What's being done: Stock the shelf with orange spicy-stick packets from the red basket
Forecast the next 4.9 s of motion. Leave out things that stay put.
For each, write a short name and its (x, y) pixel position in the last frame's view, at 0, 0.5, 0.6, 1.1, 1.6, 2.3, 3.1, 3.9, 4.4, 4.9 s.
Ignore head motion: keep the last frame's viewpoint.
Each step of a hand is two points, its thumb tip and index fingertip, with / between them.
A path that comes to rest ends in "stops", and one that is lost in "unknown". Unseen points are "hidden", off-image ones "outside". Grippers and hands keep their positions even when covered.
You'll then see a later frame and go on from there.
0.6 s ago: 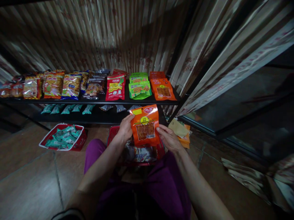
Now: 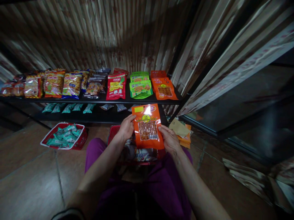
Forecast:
orange spicy-stick packet: (148, 126) (148, 126) (148, 126) (149, 123) (147, 121) (145, 120) (146, 123) (151, 124) (153, 126) (155, 115)
left hand: (137, 116)/(139, 114) (139, 121)/(140, 120) (139, 121)/(140, 120) (141, 127)/(142, 124) (140, 133)/(141, 128) (138, 133)/(139, 128) (143, 136)/(145, 130) (158, 148)/(160, 137) (145, 133)/(146, 132) (147, 121)/(146, 121)
right hand: (158, 127)/(158, 126) (157, 127)/(158, 125) (157, 127)/(158, 125) (158, 124)/(160, 123) (156, 123)/(157, 121) (156, 128)/(156, 123) (153, 127)/(158, 119) unknown

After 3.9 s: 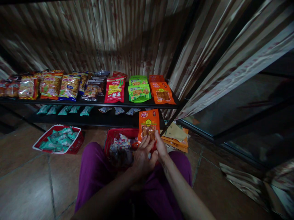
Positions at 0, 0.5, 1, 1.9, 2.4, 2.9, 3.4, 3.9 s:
orange spicy-stick packet: (149, 128) (151, 130) (153, 119) (167, 100) (165, 91) (163, 92) stops
left hand: (156, 153)/(158, 142) (143, 137)/(144, 136) (145, 125)/(144, 125) (158, 108)/(158, 101) (158, 97)/(160, 92) (158, 96)/(159, 94) (162, 102)/(160, 95) (164, 103)/(164, 96)

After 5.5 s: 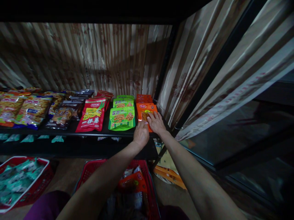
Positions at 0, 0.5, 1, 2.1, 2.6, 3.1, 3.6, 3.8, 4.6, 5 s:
left hand: (146, 128)/(147, 123) (148, 125)/(147, 118) (149, 126)/(147, 117) (149, 122)/(142, 116) (148, 122)/(141, 115) (148, 120)/(139, 115) (146, 121)/(138, 115) (145, 121)/(138, 115) (145, 122)/(141, 116) (145, 122)/(141, 116)

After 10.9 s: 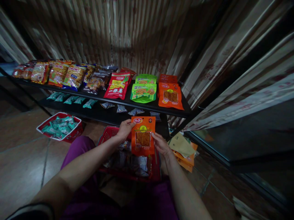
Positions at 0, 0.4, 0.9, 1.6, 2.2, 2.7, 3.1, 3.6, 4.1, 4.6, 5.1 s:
orange spicy-stick packet: (143, 136) (143, 136) (144, 133) (136, 131) (137, 128) (136, 126) (134, 125) (139, 124) (138, 122) (136, 115) (135, 113)
left hand: (136, 123)/(136, 123) (137, 122)/(139, 124) (139, 120)/(139, 122) (133, 111)/(132, 117) (129, 118)/(129, 121) (130, 120)/(129, 121) (129, 117)/(128, 118) (131, 122)/(131, 121) (131, 124)/(132, 118) (130, 117)/(131, 111) (124, 131)/(132, 109)
right hand: (151, 134)/(148, 133) (151, 131)/(148, 130) (153, 130)/(151, 131) (152, 122)/(154, 123) (152, 119)/(154, 119) (151, 117)/(152, 118) (147, 121)/(149, 119) (151, 120)/(154, 119) (151, 119)/(153, 119) (142, 130)/(144, 123) (143, 134)/(147, 120)

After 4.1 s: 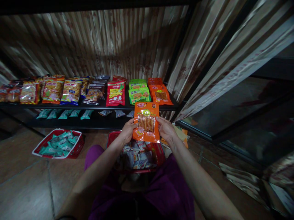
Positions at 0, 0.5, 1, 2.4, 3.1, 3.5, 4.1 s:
orange spicy-stick packet: (147, 122) (144, 117) (143, 116) (148, 115) (142, 123) (143, 123) (142, 126)
left hand: (140, 125)/(139, 120) (138, 119)/(137, 114) (138, 131)/(138, 113) (139, 125)/(132, 113) (133, 122)/(136, 121) (135, 124)/(136, 121) (131, 115)/(132, 115)
right hand: (155, 118)/(156, 117) (151, 128)/(150, 122) (153, 130)/(152, 119) (154, 132)/(154, 120) (142, 145)/(137, 137) (156, 132)/(158, 124) (153, 136)/(151, 131)

